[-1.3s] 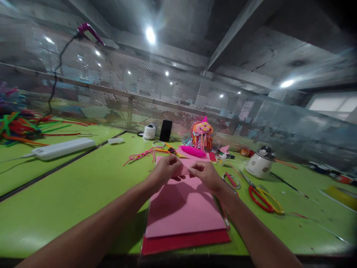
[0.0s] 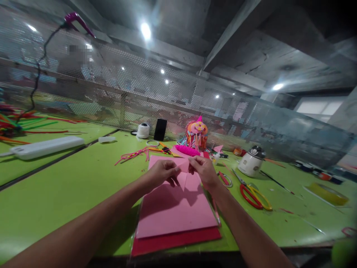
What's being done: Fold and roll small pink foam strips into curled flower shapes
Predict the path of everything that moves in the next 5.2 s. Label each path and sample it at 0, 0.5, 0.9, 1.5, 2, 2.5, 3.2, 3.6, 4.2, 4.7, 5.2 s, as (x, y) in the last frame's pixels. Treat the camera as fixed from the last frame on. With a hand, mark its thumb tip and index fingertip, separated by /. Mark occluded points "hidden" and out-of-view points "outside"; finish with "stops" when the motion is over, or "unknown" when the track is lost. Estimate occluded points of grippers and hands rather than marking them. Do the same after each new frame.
small pink foam piece: (184, 170) (185, 169) (183, 164) (183, 162) (182, 163) (182, 165) (181, 165) (181, 163) (181, 167) stops
left hand: (185, 169)/(177, 175) (186, 175)/(180, 180) (180, 168)/(178, 173) (182, 167)/(186, 175) (185, 168)/(186, 176) (185, 169)/(183, 176) (183, 171)/(182, 177) (181, 167)/(175, 174) (180, 164)/(179, 167) stops
right hand: (190, 159)/(190, 167) (185, 164)/(189, 173) (189, 171)/(183, 168) (187, 164)/(188, 168) (186, 165)/(189, 167) (187, 162)/(186, 160) (185, 165)/(185, 172) (182, 167)/(183, 173) (184, 166)/(181, 162) (184, 170)/(180, 165) (185, 174)/(176, 169)

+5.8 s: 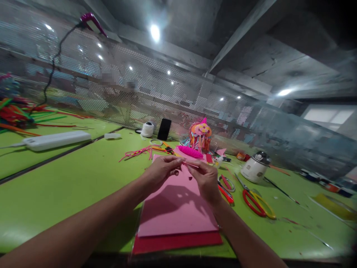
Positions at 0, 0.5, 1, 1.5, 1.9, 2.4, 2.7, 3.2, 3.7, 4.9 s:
small pink foam piece: (185, 168) (187, 169) (185, 169) (185, 169) (184, 170) (183, 169) (184, 170) (188, 177) (187, 166) (187, 164)
left hand: (184, 161)/(186, 163) (185, 164)/(187, 165) (183, 163)/(185, 165) (183, 162)/(185, 164) (184, 163)/(183, 167) (182, 161)/(183, 166) (183, 161)/(184, 166) (190, 176)/(185, 183) (189, 168)/(184, 173) (190, 167)/(183, 171)
right hand: (188, 167)/(185, 162) (191, 165)/(188, 162) (189, 170)/(185, 164) (192, 173)/(184, 167) (192, 173)/(180, 169) (189, 162)/(186, 172) (185, 165)/(184, 172) (187, 170)/(190, 177) (189, 163)/(189, 169) (191, 160)/(190, 169)

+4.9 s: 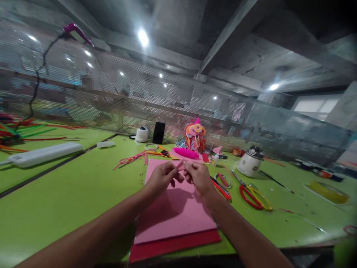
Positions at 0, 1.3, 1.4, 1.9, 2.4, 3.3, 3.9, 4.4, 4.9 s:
left hand: (183, 169)/(177, 173) (181, 171)/(180, 181) (181, 173)/(179, 180) (183, 175)/(179, 180) (182, 171)/(178, 179) (182, 176)/(182, 184) (179, 175)/(178, 182) (183, 177)/(184, 174) (180, 173)/(180, 178)
right hand: (184, 162)/(184, 171) (178, 168)/(182, 176) (180, 167)/(181, 174) (182, 165)/(184, 168) (180, 165)/(181, 172) (180, 167)/(180, 175) (193, 156)/(189, 162) (183, 167)/(181, 163) (193, 156)/(188, 163)

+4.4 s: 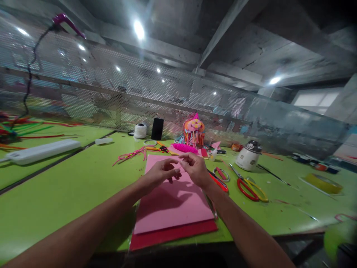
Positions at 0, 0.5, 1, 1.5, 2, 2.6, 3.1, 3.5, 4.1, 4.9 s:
small pink foam piece: (177, 164) (179, 162) (178, 161) (176, 160) (175, 163) (174, 164) (170, 163) (168, 170) (174, 167) (176, 167)
left hand: (180, 171)/(182, 168) (178, 168)/(177, 173) (182, 166)/(186, 168) (181, 165)/(183, 168) (179, 163)/(184, 167) (175, 158)/(174, 171) (174, 160)/(179, 166) (170, 163)/(179, 165) (177, 164)/(177, 163) (181, 170)/(177, 174)
right hand: (181, 162)/(178, 158) (190, 150)/(185, 157) (179, 160)/(174, 167) (180, 157)/(179, 168) (176, 162)/(173, 166) (179, 162)/(170, 155) (171, 183)/(171, 152) (169, 189)/(167, 156) (185, 157)/(175, 157) (176, 164)/(178, 169)

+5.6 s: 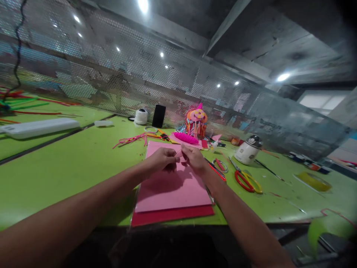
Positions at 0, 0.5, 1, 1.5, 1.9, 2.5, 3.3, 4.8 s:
small pink foam piece: (179, 156) (179, 152) (179, 151) (178, 151) (182, 148) (180, 148) (175, 145) (174, 148)
left hand: (183, 159)/(175, 164) (179, 156)/(178, 158) (182, 153)/(176, 155) (175, 140)/(181, 149) (180, 147)/(184, 153) (181, 147)/(178, 145) (176, 142)/(175, 144) (176, 154)/(175, 148)
right hand: (182, 145)/(178, 157) (181, 149)/(180, 152) (181, 147)/(179, 147) (184, 146)/(181, 147) (185, 148)/(182, 148) (184, 149)/(183, 148) (181, 145)/(178, 152) (180, 151)/(178, 151)

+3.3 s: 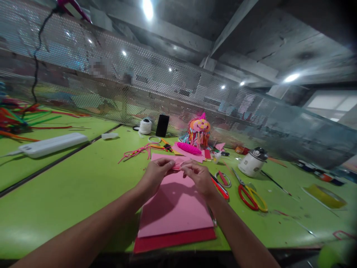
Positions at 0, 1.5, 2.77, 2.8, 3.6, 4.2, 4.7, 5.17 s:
small pink foam piece: (178, 167) (177, 168) (178, 166) (178, 166) (178, 168) (175, 171) (177, 172) (179, 174)
left hand: (179, 163)/(178, 164) (179, 174)/(178, 167) (182, 170)/(183, 167) (181, 169)/(182, 168) (182, 166)/(176, 174) (177, 166)/(180, 172) (182, 168)/(179, 173) (183, 174)/(181, 177)
right hand: (184, 168)/(181, 174) (183, 171)/(181, 171) (184, 171)/(180, 172) (184, 171)/(180, 172) (183, 173)/(179, 175) stops

